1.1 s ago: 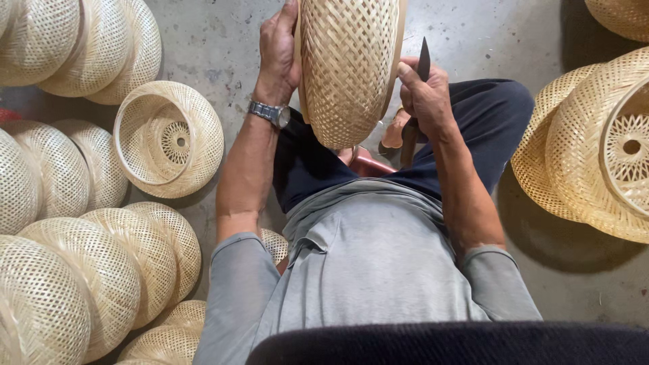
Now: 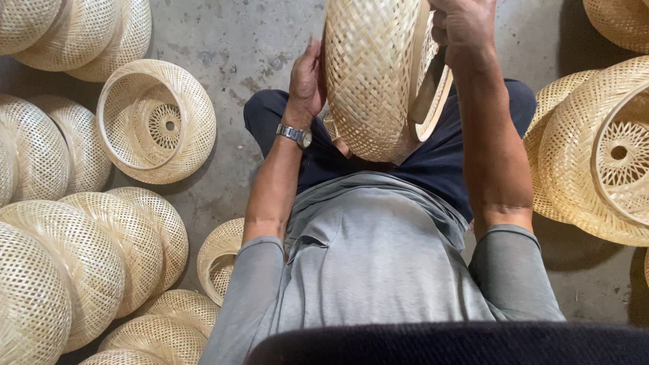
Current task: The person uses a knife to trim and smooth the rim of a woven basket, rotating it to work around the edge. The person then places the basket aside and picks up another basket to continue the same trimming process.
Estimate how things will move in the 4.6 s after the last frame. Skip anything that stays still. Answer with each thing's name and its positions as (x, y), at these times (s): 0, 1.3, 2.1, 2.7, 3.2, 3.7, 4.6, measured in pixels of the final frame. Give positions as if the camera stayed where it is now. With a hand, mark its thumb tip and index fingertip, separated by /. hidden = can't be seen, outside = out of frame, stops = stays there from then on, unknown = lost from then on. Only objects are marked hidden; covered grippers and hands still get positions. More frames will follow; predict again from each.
round woven bamboo basket: (385, 73) (355, 66) (572, 129) outside outside outside outside
knife with wooden handle: (435, 71) (429, 118) (508, 210) (469, 270) (522, 298) (584, 285) (586, 290)
left hand: (310, 39)/(334, 35) outside (636, 76)/(639, 68) outside (563, 236)/(597, 226) (596, 200)/(634, 166) (581, 161)/(581, 121)
right hand: outside/(450, 5) (415, 81)/(407, 78) (544, 180)/(522, 169) (494, 244)/(482, 239) (542, 274)/(537, 273) (633, 259)/(636, 280) (634, 272)/(630, 276)

